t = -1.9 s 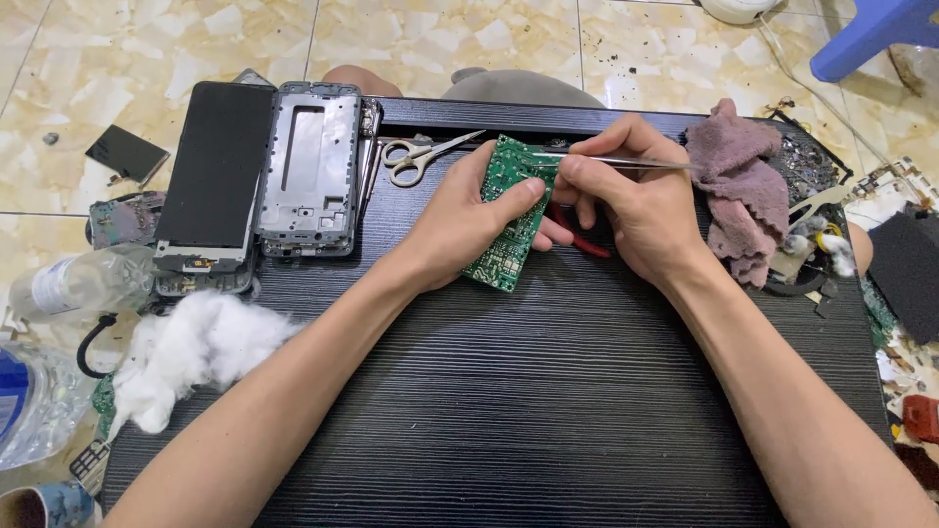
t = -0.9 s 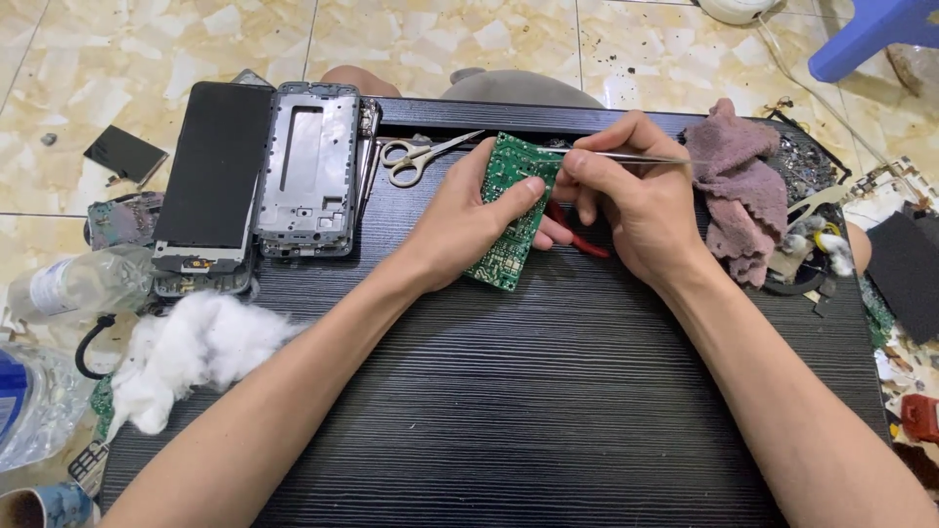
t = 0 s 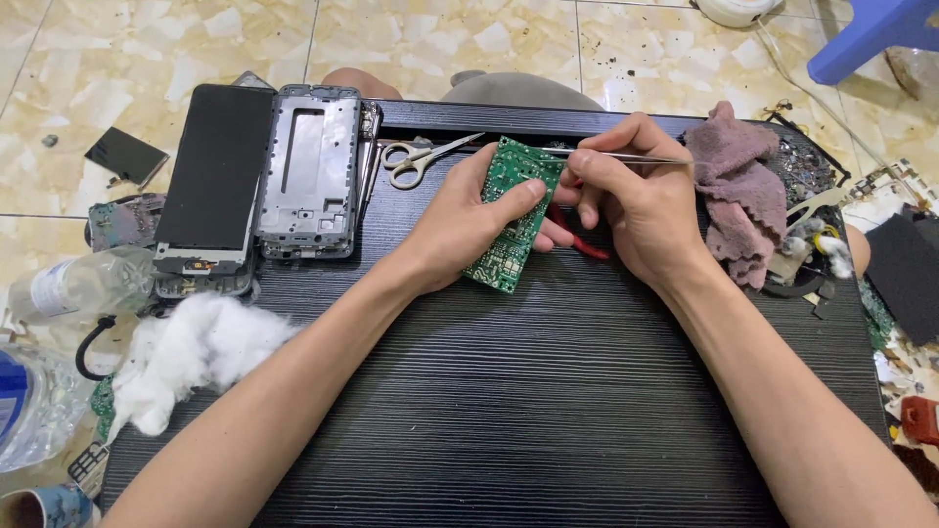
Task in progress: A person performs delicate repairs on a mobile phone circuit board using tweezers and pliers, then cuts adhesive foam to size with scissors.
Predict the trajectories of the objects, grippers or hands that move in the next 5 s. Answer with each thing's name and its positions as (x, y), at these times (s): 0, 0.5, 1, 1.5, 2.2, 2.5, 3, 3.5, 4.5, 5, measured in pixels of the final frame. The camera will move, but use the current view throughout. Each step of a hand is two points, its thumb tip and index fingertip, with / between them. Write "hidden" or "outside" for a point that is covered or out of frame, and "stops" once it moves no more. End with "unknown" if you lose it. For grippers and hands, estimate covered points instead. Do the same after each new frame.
green circuit board: (512, 214) (511, 213) (509, 211) (501, 202) (493, 195) (491, 196) (488, 190) stops
metal tweezers: (622, 155) (625, 154) (624, 154) (638, 152) (607, 182) (624, 189) (641, 200) (696, 228) stops
red-handled pliers: (577, 236) (577, 236) (577, 236) (577, 236) (577, 236) (577, 236) (577, 236) (559, 207) (574, 186) (572, 181)
left hand: (539, 183)/(546, 170) (537, 182)/(541, 169) (535, 178)/(537, 167) (530, 167)/(522, 151) (516, 171)/(505, 142) (514, 169)/(503, 140) (501, 187)/(505, 140) (497, 186)/(504, 136) (501, 186)/(499, 132) (516, 177)/(507, 128)
right hand: (577, 152)/(587, 144) (585, 152)/(592, 145) (586, 152)/(593, 142) (590, 139)/(603, 124) (608, 159)/(580, 158) (621, 157)/(599, 168) (651, 186)/(620, 168) (540, 246)/(568, 165) (566, 197)/(573, 165) (565, 180)/(571, 151)

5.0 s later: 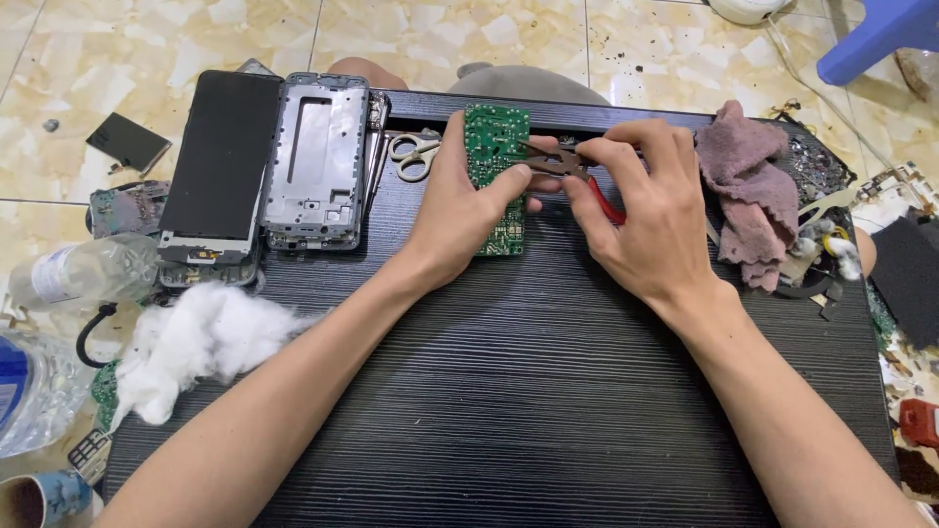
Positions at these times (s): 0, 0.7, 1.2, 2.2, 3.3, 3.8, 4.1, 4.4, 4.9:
left hand: (525, 171)/(517, 122) (530, 177)/(532, 133) (529, 180)/(533, 140) (533, 179)/(539, 139) (532, 190)/(541, 150) (536, 187)/(539, 146) stops
right hand: (574, 176)/(582, 147) (574, 182)/(575, 147) (569, 186)/(570, 159) (576, 174)/(579, 142) (587, 178)/(584, 147) (579, 186)/(579, 156) (574, 187)/(572, 160) (571, 187)/(572, 164) (582, 176)/(582, 145)

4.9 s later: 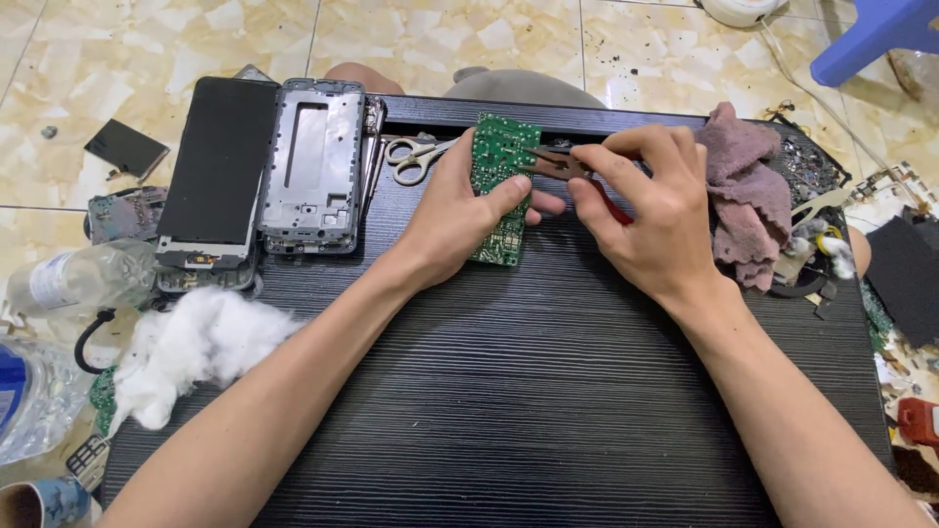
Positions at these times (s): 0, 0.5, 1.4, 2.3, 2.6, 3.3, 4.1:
red-handled pliers: (584, 173) (578, 175) (580, 178) (565, 186) (586, 175) stops
right hand: (576, 179)/(575, 147) (570, 184)/(571, 155) (576, 188)/(571, 160) (567, 194)/(565, 174) (580, 180)/(581, 154) stops

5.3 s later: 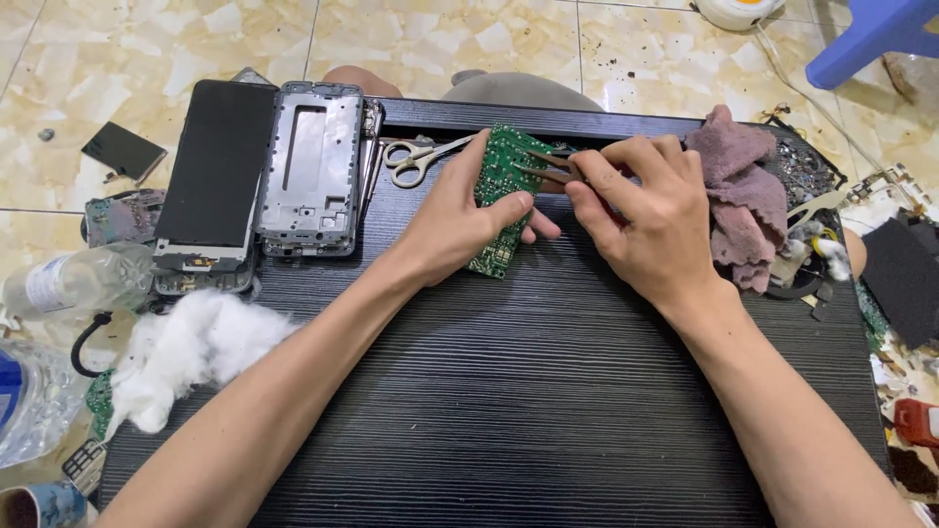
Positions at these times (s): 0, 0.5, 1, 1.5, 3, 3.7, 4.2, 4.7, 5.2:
green circuit board: (506, 201) (500, 193) (493, 189) (460, 176) (211, 153) (193, 171) (209, 176) (212, 205) (212, 205)
red-handled pliers: (578, 173) (591, 163) (603, 167) (567, 201) (597, 201) stops
black foam sheet: (216, 164) (216, 164) (216, 164) (216, 164) (216, 164) (203, 88) (390, 120) (395, 212) (412, 214)
small white-handled scissors: (423, 158) (423, 158) (423, 158) (423, 158) (423, 158) (423, 158) (423, 158) (441, 154) (455, 151)
left hand: (526, 203)/(539, 155) (523, 173)/(537, 145) (504, 142)/(519, 141) (461, 126)/(440, 129) (253, 179)/(171, 123) (219, 192)/(147, 147) (218, 183)/(172, 156) (392, 191)/(360, 148) (398, 186)/(352, 140)
right hand: (572, 183)/(572, 155) (585, 171)/(588, 144) (596, 170)/(598, 144) (562, 205)/(563, 186) (282, 121)/(275, 116) (253, 76)/(256, 81) (449, 54)/(440, 49) (432, 128)/(417, 121) (462, 148)/(467, 148)

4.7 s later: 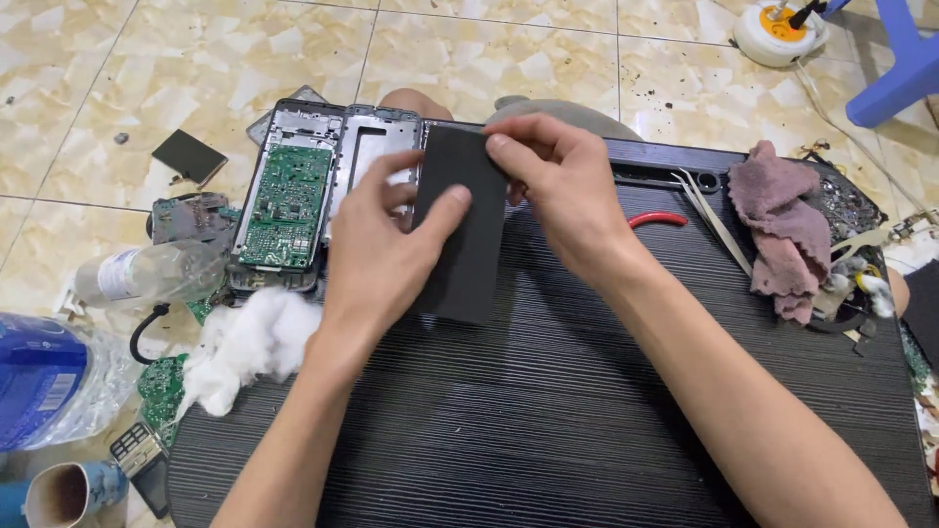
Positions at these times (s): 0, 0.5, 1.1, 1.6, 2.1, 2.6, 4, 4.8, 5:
red-handled pliers: (648, 220) (648, 220) (648, 220) (648, 220) (648, 220) (688, 222) (763, 213) stops
black foam sheet: (461, 223) (473, 225) (538, 245) (542, 239) (566, 249) (562, 234) (556, 271) (567, 258) (573, 251)
small white-handled scissors: (497, 167) (510, 167) (614, 165) (633, 167) (576, 201) (560, 188) (576, 214) (589, 212) (618, 199)
left hand: (456, 202)/(424, 161) (461, 199)/(416, 153) (533, 221)/(544, 188) (535, 214)/(548, 189) (573, 194)/(577, 210) (552, 185)/(561, 195) (568, 202)/(573, 215) (574, 197)/(585, 211) (599, 230)/(593, 213)
right hand: (497, 145)/(481, 139) (514, 165)/(519, 165) (639, 180)/(631, 179) (653, 188)/(647, 177) (649, 260)/(640, 225) (677, 228)/(686, 200) (594, 193)/(600, 169) (581, 204)/(592, 160) (638, 169)/(653, 158)

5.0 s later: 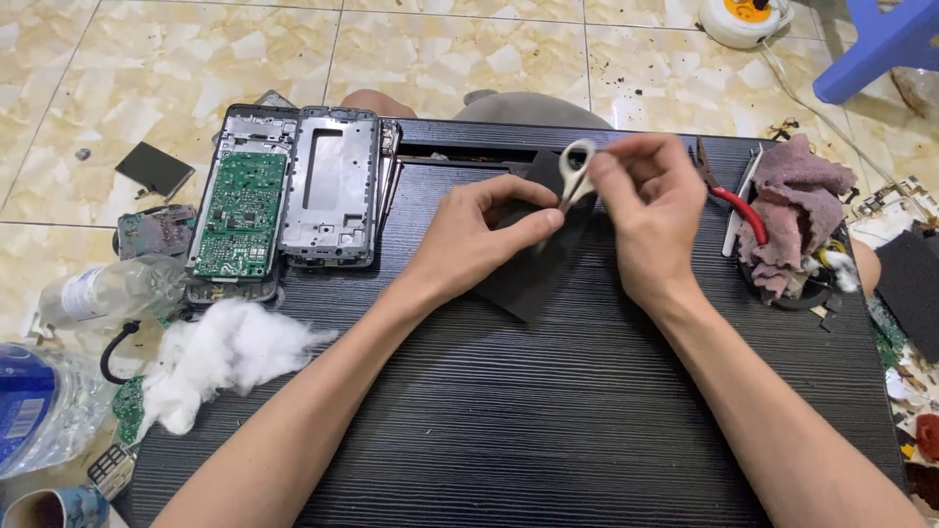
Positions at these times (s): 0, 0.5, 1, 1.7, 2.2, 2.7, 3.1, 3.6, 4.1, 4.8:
black foam sheet: (531, 242) (518, 230) (513, 203) (471, 173) (468, 159) (465, 150) (451, 140) (454, 143) stops
small white-handled scissors: (569, 188) (538, 192) (584, 170) (567, 200) (540, 210) (559, 242) (519, 278) (520, 272) stops
left hand: (557, 220)/(554, 204) (521, 183)/(527, 193) (519, 182)/(496, 152) (467, 154)/(438, 129) (439, 126)/(450, 135) (407, 115)/(471, 97) (384, 105)/(455, 86) (404, 110)/(463, 89) (402, 113)/(460, 87) (405, 117)/(466, 94)
right hand: (593, 156)/(607, 144) (568, 199)/(536, 182) (584, 193)/(583, 141) (579, 219)/(561, 166) (551, 235)/(538, 186) (572, 259)/(549, 203) (532, 289)/(501, 248) stops

